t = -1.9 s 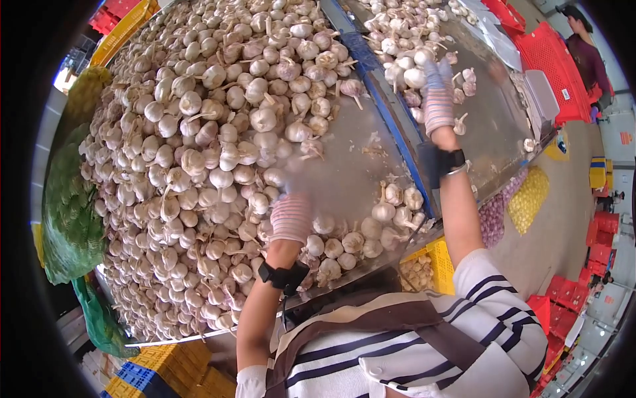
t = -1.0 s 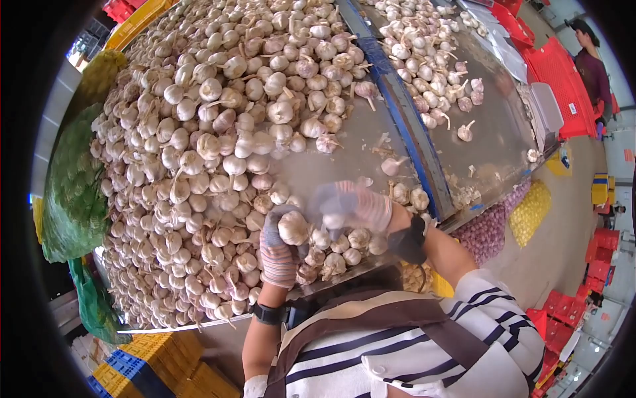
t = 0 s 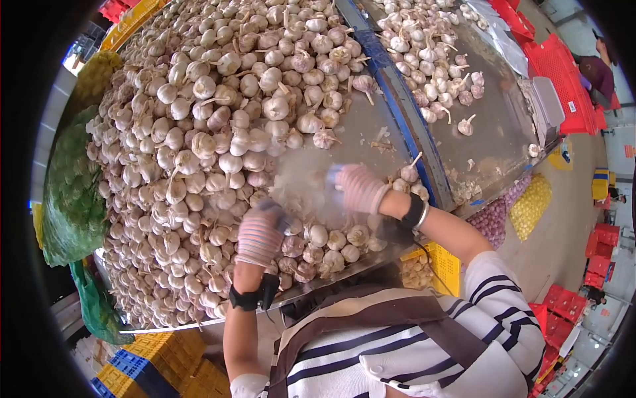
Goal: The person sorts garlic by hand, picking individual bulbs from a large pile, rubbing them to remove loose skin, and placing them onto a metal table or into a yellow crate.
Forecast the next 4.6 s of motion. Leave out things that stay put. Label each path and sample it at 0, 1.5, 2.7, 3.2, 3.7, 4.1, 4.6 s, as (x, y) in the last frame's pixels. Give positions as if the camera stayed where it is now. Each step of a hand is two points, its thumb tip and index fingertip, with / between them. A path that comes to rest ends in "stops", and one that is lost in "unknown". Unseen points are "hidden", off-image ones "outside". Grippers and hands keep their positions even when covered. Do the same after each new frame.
large white garlic bulb: hidden hidden (286, 229) (284, 209) (332, 196) (371, 196) hidden
cream garlic bulb: hidden hidden hidden (342, 177) (372, 139) hidden hidden
left hand: (287, 215)/(284, 216) (305, 223)/(302, 208) (275, 234)/(293, 209) (257, 200)/(295, 192) (341, 214)/(319, 174) (360, 203)/(358, 195) (401, 210)/(405, 191)
right hand: (336, 196)/(327, 186) (281, 186)/(275, 177) (310, 180)/(317, 154) (360, 159)/(326, 177) (396, 130)/(362, 132) (361, 217)/(354, 180) (420, 173)/(419, 168)

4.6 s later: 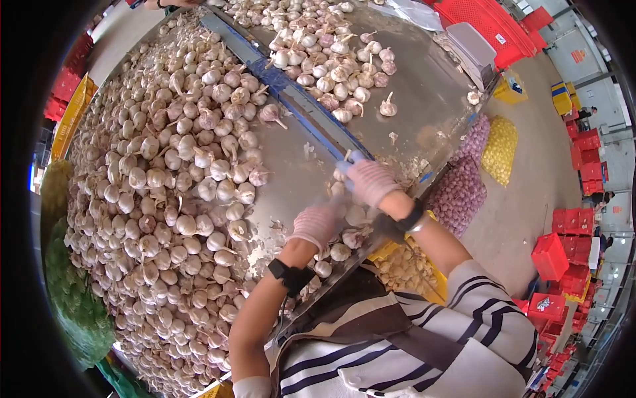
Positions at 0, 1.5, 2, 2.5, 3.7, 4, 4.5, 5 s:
handful of garlic bulbs: hidden hidden hidden (379, 173) (352, 156) hidden hidden hidden
cream garlic bulb: hidden hidden hidden hidden hidden hidden (319, 270) (301, 251)
left hand: (342, 218)/(339, 199) (342, 228)/(316, 184) (354, 235)/(361, 210) (351, 233)/(346, 214) (305, 221)/(304, 198) (312, 254)/(317, 235) (289, 271)/(280, 258) (292, 259)/(267, 235)
right hand: (347, 176)/(347, 170) (357, 147)/(319, 162) (355, 194)/(350, 183) (367, 161)/(366, 165) (380, 129)/(336, 143) (333, 247)/(333, 235) (311, 263)/(302, 251) (302, 217)/(277, 231)

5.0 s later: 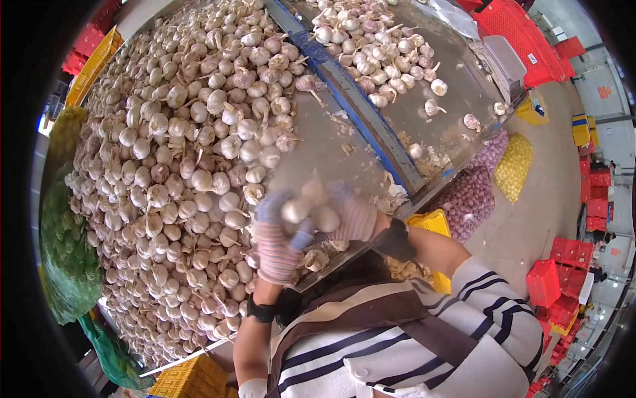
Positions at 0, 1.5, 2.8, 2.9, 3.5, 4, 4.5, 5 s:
left hand: (314, 225)/(293, 197) (241, 246)/(267, 235) (235, 100)/(220, 77) (240, 96)/(226, 77) (292, 198)/(281, 153) (302, 207)/(294, 172) (295, 216)/(294, 195) (302, 208)/(290, 191)
right hand: (332, 184)/(303, 195) (324, 263)/(304, 257) (286, 99)/(288, 83) (264, 102)/(263, 78) (290, 150)/(292, 140) (246, 137)/(252, 123) (314, 120)/(310, 105) (330, 168)/(326, 160)

